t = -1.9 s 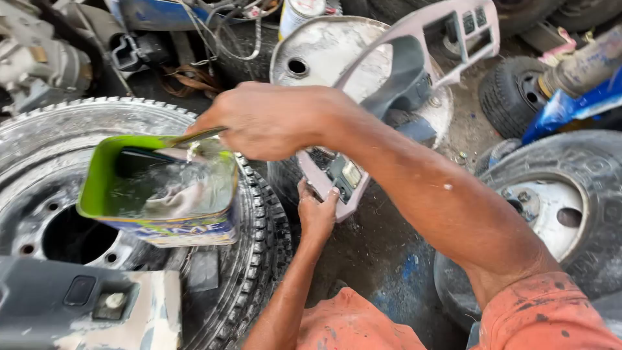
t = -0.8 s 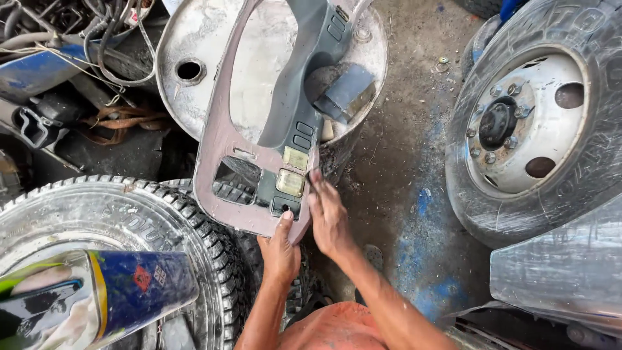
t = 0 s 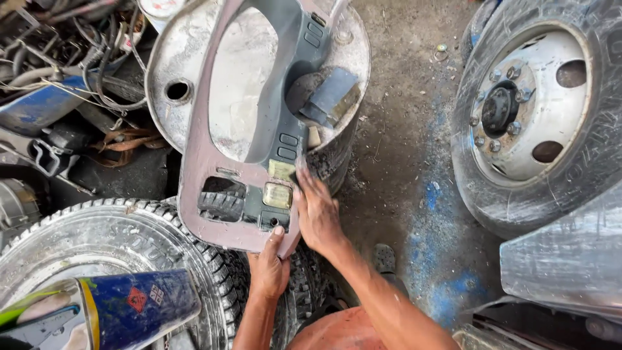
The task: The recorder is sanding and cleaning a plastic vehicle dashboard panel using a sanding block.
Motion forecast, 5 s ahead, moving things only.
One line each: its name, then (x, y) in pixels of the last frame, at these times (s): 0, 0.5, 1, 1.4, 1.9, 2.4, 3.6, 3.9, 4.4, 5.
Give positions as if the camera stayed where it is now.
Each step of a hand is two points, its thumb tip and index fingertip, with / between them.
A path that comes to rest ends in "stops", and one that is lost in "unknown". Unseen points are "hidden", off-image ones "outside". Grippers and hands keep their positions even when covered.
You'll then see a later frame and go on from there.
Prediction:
flat dark sandpaper sanding pad: (301, 169) (302, 164) (300, 156) (321, 198) (299, 180) (299, 198) (298, 168) (302, 170) (315, 205) (300, 208)
left hand: (278, 230)/(268, 215) (277, 229)/(272, 220) (278, 233)/(269, 221) (280, 233)/(274, 220) (283, 236)/(279, 227) (285, 232)/(280, 224) stops
right hand: (297, 185)/(300, 160) (301, 172)/(303, 153) (295, 167)/(301, 147) (319, 210)/(319, 186) (300, 201)/(299, 180) (298, 216)/(297, 192) (298, 187)/(298, 166) (304, 189)/(306, 169) (316, 206)/(302, 201) (303, 227)/(304, 206)

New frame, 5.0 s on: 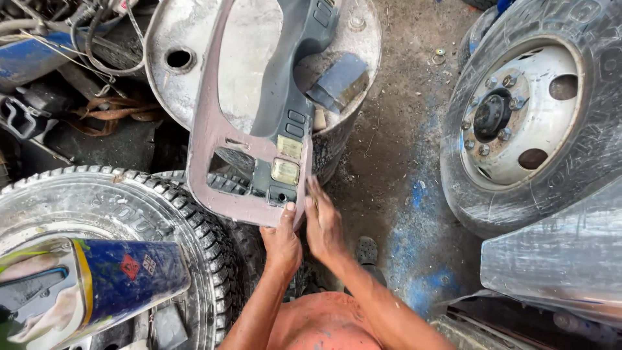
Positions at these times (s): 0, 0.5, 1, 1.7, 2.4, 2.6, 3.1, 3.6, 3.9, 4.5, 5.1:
pink and grey plastic dashboard panel: (274, 95) (274, 95) (278, 94) (289, 94) (284, 89) (288, 88) (285, 90) (284, 83) (280, 90) (231, 82) (218, 94)
flat dark sandpaper sanding pad: (310, 189) (305, 200) (306, 209) (312, 164) (307, 182) (311, 157) (311, 150) (310, 170) (309, 178) (284, 139) (123, 219)
left hand: (291, 207)/(287, 199) (295, 211)/(296, 209) (289, 205)/(291, 208) (292, 207)/(290, 201) (294, 206)/(289, 197) (295, 208)/(290, 199) (295, 206)/(291, 196) (296, 203)/(290, 192) (295, 206)/(292, 197) (283, 211)/(277, 201) (198, 277)/(217, 291)
right hand: (312, 207)/(313, 188) (308, 219)/(309, 195) (310, 227)/(308, 200) (314, 180)/(313, 160) (310, 195)/(308, 171) (311, 168)/(313, 146) (310, 170)/(311, 148) (309, 186)/(310, 163) (307, 192)/(308, 169) (277, 154)/(266, 132) (76, 298)/(94, 281)

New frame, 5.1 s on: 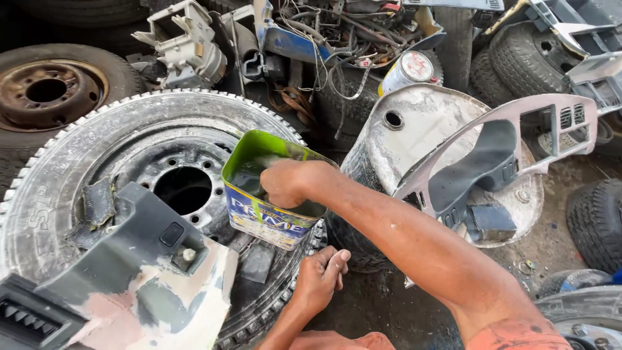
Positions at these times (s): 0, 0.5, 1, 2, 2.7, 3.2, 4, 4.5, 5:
pink and grey plastic dashboard panel: (481, 167) (481, 167) (481, 167) (481, 167) (481, 167) (481, 167) (472, 190) (463, 190) (469, 190)
flat dark sandpaper sanding pad: (383, 187) (286, 154) (296, 159) (491, 230) (483, 279) (456, 287) (429, 294) (422, 294) (428, 283)
left hand: (344, 251)/(342, 271) (262, 152)/(268, 143) (298, 186)/(299, 163) (468, 235)/(462, 220) (458, 294)/(452, 279) (393, 229)/(391, 219) (416, 250)/(413, 248) (418, 252)/(416, 256) (418, 265)/(413, 268)
right hand: (277, 196)/(284, 195) (312, 163)/(306, 161) (315, 167)/(305, 162) (520, 241)/(504, 220) (491, 265)/(497, 257) (465, 266)/(474, 265) (440, 265)/(443, 269) (436, 266)/(439, 270) (437, 264)/(444, 267)

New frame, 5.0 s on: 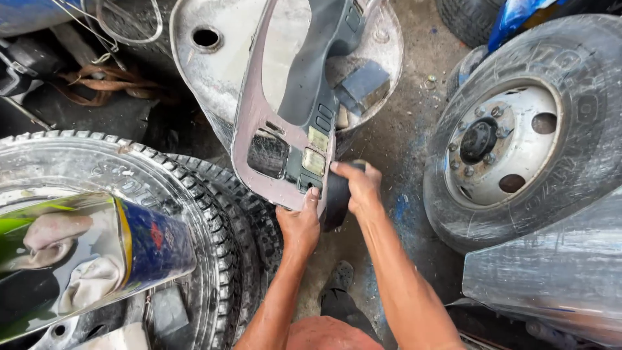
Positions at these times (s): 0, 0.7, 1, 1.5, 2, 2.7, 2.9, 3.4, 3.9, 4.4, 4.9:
pink and grey plastic dashboard panel: (303, 89) (296, 87) (300, 90) (302, 90) (300, 86) (305, 76) (307, 80) (307, 75) (311, 75) (313, 75) (316, 72)
flat dark sandpaper sanding pad: (339, 194) (334, 191) (336, 198) (335, 193) (335, 183) (337, 177) (339, 185) (337, 181) (335, 174) (337, 163) (338, 160)
right hand: (336, 171)/(344, 168) (330, 164)/(339, 164) (331, 166)/(341, 163) (331, 162)/(341, 162) (331, 152)/(342, 152) (331, 153)/(342, 151) (331, 151)/(341, 148) (332, 144)/(343, 140) (331, 142)/(340, 143) (334, 131)/(341, 131) (334, 130)/(340, 131)

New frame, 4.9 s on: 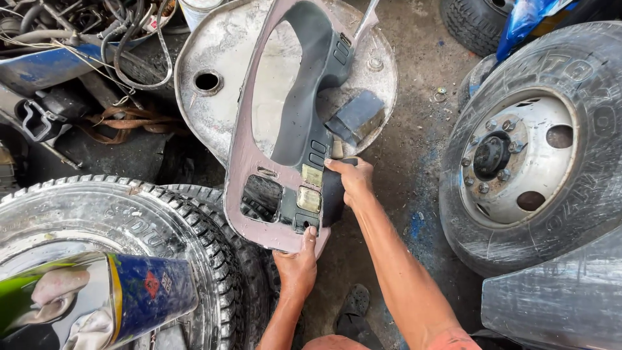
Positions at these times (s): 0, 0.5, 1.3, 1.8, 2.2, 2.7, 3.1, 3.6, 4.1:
pink and grey plastic dashboard panel: (297, 121) (296, 119) (289, 119) (277, 96) (273, 113) (290, 131) (303, 127) stops
flat dark sandpaper sanding pad: (333, 192) (334, 202) (353, 181) (134, 240) (113, 221) (341, 265) (336, 263) (339, 266) (340, 250)
left hand: (313, 230)/(313, 234) (312, 231)/(311, 235) (311, 228)/(309, 228) (326, 224)/(319, 216) (326, 236)/(299, 213) (313, 223)/(311, 220) (315, 218)/(311, 217) (317, 223)/(315, 228) (320, 228)/(319, 232)
right hand: (327, 164)/(334, 164) (328, 179)/(338, 174) (340, 147)/(352, 142) (79, 306)/(57, 308) (85, 307)/(52, 298) (330, 228)/(341, 226) (330, 227)/(337, 226) (333, 229)/(341, 230) (334, 218)/(343, 214)

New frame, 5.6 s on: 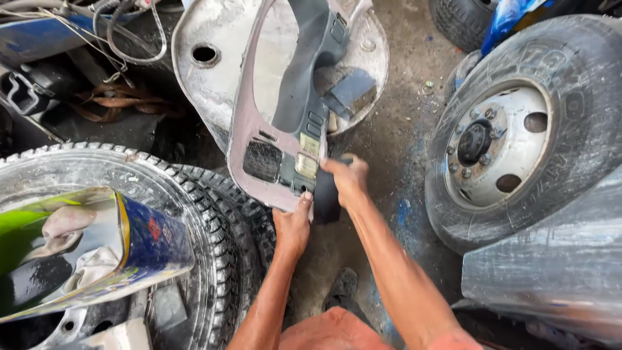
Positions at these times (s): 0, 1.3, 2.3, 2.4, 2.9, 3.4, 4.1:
pink and grey plastic dashboard panel: (294, 95) (297, 90) (301, 93) (301, 93) (301, 91) (289, 59) (105, 172)
flat dark sandpaper sanding pad: (328, 192) (331, 178) (333, 177) (334, 192) (335, 185) (356, 139) (5, 247)
left hand: (310, 196)/(308, 206) (312, 194)/(311, 202) (314, 197)/(312, 198) (312, 194)/(311, 200) (313, 192)/(311, 196) (307, 194)/(301, 183) outside
right hand: (325, 163)/(334, 161) (327, 147)/(336, 147) (327, 147)/(336, 149) (327, 163)/(336, 161) (327, 155)/(335, 154) (355, 106)/(359, 103) outside/(8, 243)

